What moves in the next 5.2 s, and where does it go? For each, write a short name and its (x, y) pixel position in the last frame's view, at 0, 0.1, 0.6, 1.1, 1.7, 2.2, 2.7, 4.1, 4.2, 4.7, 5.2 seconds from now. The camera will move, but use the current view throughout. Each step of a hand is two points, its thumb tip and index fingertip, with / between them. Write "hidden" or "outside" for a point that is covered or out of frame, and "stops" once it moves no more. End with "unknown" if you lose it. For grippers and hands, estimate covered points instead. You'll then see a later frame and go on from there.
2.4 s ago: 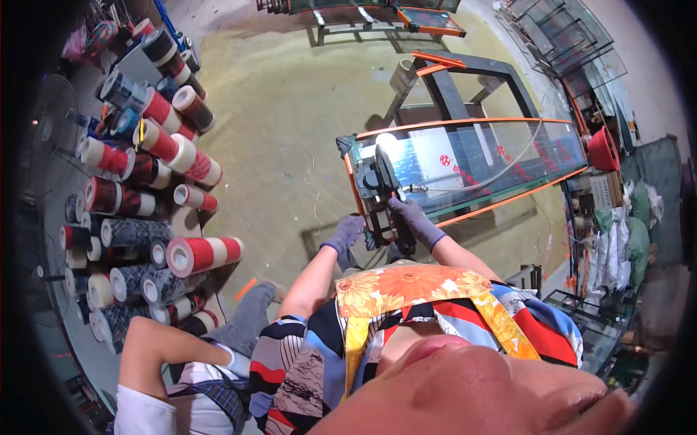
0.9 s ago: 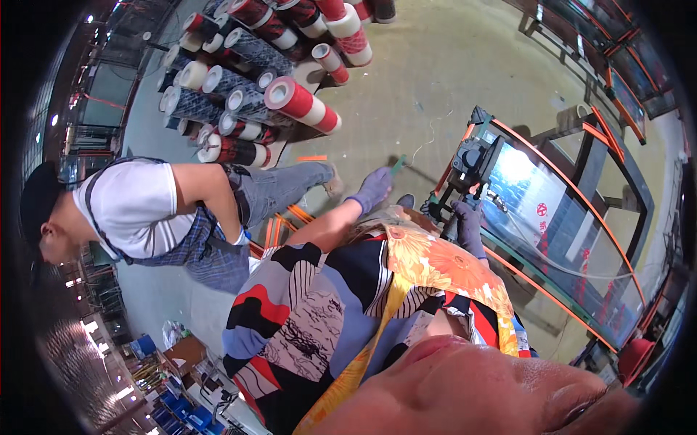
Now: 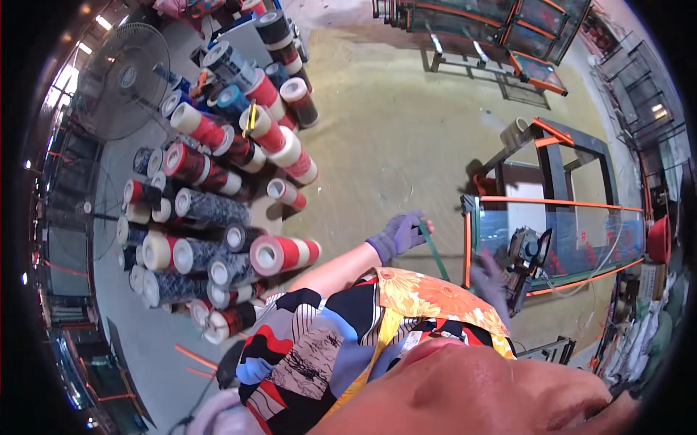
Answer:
green plastic strap: (432, 248) (431, 227) (416, 146) (406, 69) (476, 106) (514, 136) (623, 169) (583, 180) (594, 197) (561, 296) (562, 276)
left hand: (418, 215)/(424, 214) (413, 187)/(420, 183) (399, 126)/(419, 112) outside (443, 14)/(447, 18) (513, 43)/(516, 47) (525, 53)/(523, 54) (577, 120)/(577, 126) (582, 138)/(581, 145) (589, 188)/(587, 198) (564, 192)/(561, 200)
right hand: (473, 269)/(478, 259) (430, 267)/(431, 262) (418, 163)/(410, 179) (424, 189)/(428, 194) (311, 219)/(312, 224) (378, 238)/(382, 239) (586, 247)/(588, 252) (554, 195)/(552, 204) (563, 222)/(570, 225) (488, 336)/(488, 353) (456, 299)/(457, 315)

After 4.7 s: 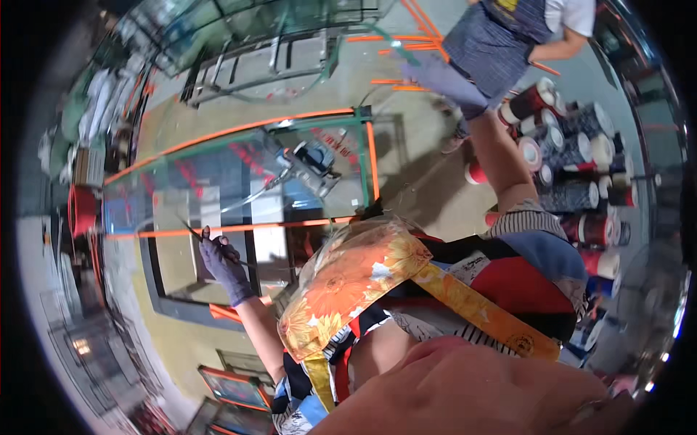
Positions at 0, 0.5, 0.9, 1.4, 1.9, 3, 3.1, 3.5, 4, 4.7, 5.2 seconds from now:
black pneumatic strapping tool: (308, 163) (308, 163) (308, 163) (308, 163) (308, 163) (293, 171) (300, 178) (307, 207) (329, 207) (178, 98) (211, 106)
green plastic strap: (294, 92) (278, 121) (288, 123) (317, 93) (396, 72) outside outside outside outside outside outside
left hand: (207, 240)/(207, 228) (251, 234)/(252, 226) (269, 267)/(268, 258) (325, 210)/(317, 186) (421, 158)/(424, 150) (296, 200)/(294, 187) (302, 209)/(297, 201) (319, 256)/(306, 242) (323, 257)/(320, 246) (149, 131)/(152, 120) (178, 134)/(184, 124)
right hand: (404, 68)/(396, 53) (424, 115)/(414, 100) (370, 136)/(364, 127) (370, 175)/(353, 152) (423, 122)/(406, 129) (354, 10)/(356, 16) (342, 6)/(344, 11) outside unknown

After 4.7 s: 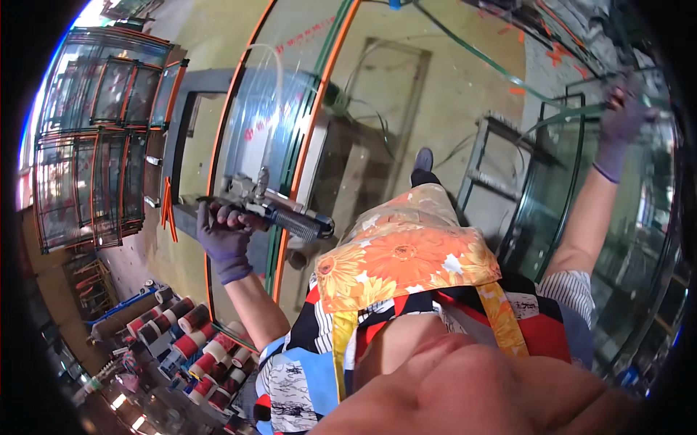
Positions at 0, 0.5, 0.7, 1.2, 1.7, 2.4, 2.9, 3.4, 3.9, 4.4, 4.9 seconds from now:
black pneumatic strapping tool: (265, 209) (260, 238) (262, 237) (268, 224) (322, 216) (274, 97) (290, 91) (290, 91) hidden hidden hidden
green plastic strap: (561, 111) (512, 237) (503, 270) (488, 270) (520, 224) (440, 271) (356, 212) (195, 322) (216, 358) (171, 361) (167, 332)
left hand: (206, 205)/(213, 208) (213, 228)/(221, 234) (214, 228)/(223, 236) (230, 216)/(242, 222) (291, 197)/(295, 211) (239, 83)/(242, 93) (290, 143)/(282, 131) (217, 349)/(202, 352) (214, 353)/(206, 359) (247, 391)/(247, 393) (308, 364)/(312, 366)
right hand: (626, 89)/(621, 78) (561, 236)/(554, 227) (550, 257)/(547, 245) (535, 256)/(533, 249) (503, 216)/(496, 218) (453, 242)/(448, 245) (377, 229)/(381, 235) (227, 332)/(232, 326) (216, 362)/(225, 354) (87, 283)/(93, 290) (83, 274)/(87, 281)

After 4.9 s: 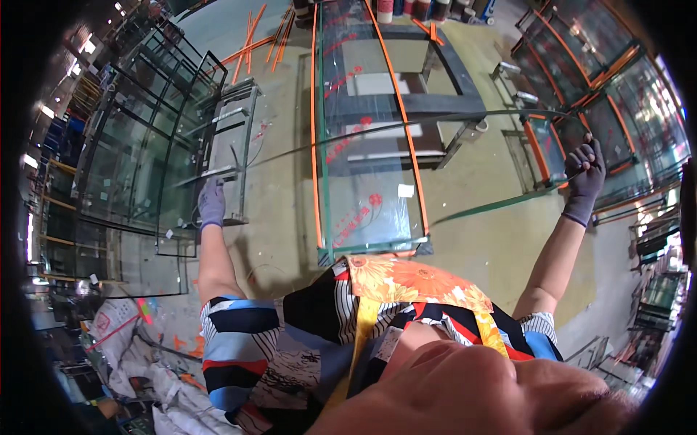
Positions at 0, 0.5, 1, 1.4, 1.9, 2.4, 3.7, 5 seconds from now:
green plastic strap: (408, 123) (405, 57) (418, 27) (379, 24) (395, 57) (436, 149) (417, 199) (423, 228)
left hand: (220, 183)/(217, 179) (333, 188)/(342, 187) (354, 145)/(359, 142) (344, 113)/(348, 111) (333, 134)/(336, 127) (289, 134)/(286, 133) (422, 179)/(424, 181) (403, 281)/(403, 274)
right hand: (596, 142)/(588, 133) (450, 100)/(441, 97) (452, 90)/(443, 87) (417, 74)/(410, 73) (412, 112)/(413, 121) (457, 236)/(450, 244) (436, 291)/(425, 293) (425, 236)/(421, 241)

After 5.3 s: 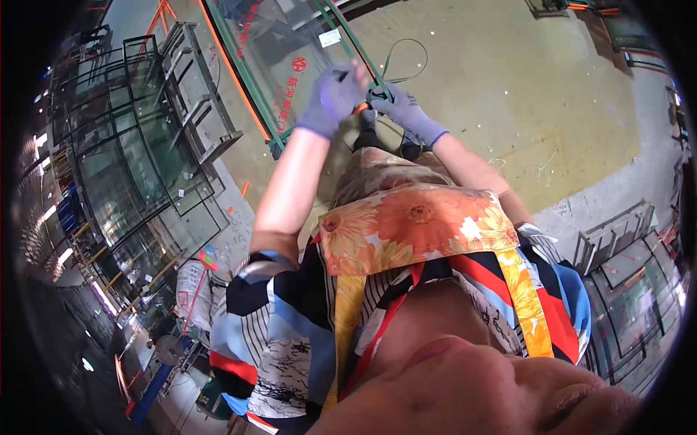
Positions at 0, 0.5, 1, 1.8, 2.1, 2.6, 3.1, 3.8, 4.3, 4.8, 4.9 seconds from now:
black pneumatic strapping tool: hidden hidden hidden (380, 242) (380, 240) (385, 224) (416, 216) (395, 38) (361, 20) stops
green plastic strap: (365, 60) (372, 53) (352, 40) (320, 57) (299, 38) (296, 31) (328, 27) (326, 25) outside outside outside
left hand: (353, 66)/(364, 64) (376, 84)/(380, 88) (370, 71)/(376, 72) outside/(315, 3) outside outside (347, 50)/(351, 50) (365, 54)/(373, 52) (369, 49)/(374, 48) stops
right hand: (376, 100)/(378, 98) (408, 108)/(406, 111) (387, 128)/(392, 133) (363, 250)/(367, 254) (360, 230)/(364, 230) (366, 212)/(368, 207) (421, 208)/(413, 201) (417, 70)/(420, 60) (383, 40)/(385, 40) (388, 42)/(388, 42) (381, 39)/(381, 42)

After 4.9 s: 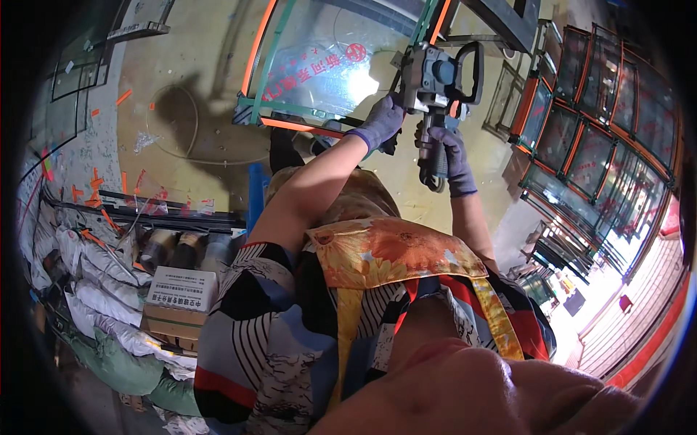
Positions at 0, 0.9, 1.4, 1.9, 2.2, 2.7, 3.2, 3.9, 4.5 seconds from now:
black pneumatic strapping tool: (436, 98) (421, 101) (420, 94) (421, 90) (421, 87) (421, 87) (421, 84) (424, 91) (417, 92)
green plastic strap: (423, 24) outside outside outside outside outside stops
left hand: (401, 108)/(397, 104) (393, 107)/(388, 114) (381, 113)/(376, 112) (378, 124)/(371, 120) (377, 125)/(373, 124) (374, 103)/(374, 108) (347, 116)/(345, 119) (335, 45)/(330, 21) (341, 47)/(337, 19)
right hand: (436, 131)/(426, 126) (412, 125)/(408, 127) (447, 111)/(413, 117) (444, 105)/(416, 109) (437, 101)/(420, 105) (435, 99)/(424, 108) (439, 98)/(424, 101) (416, 111)/(407, 107) (405, 121)/(402, 119)

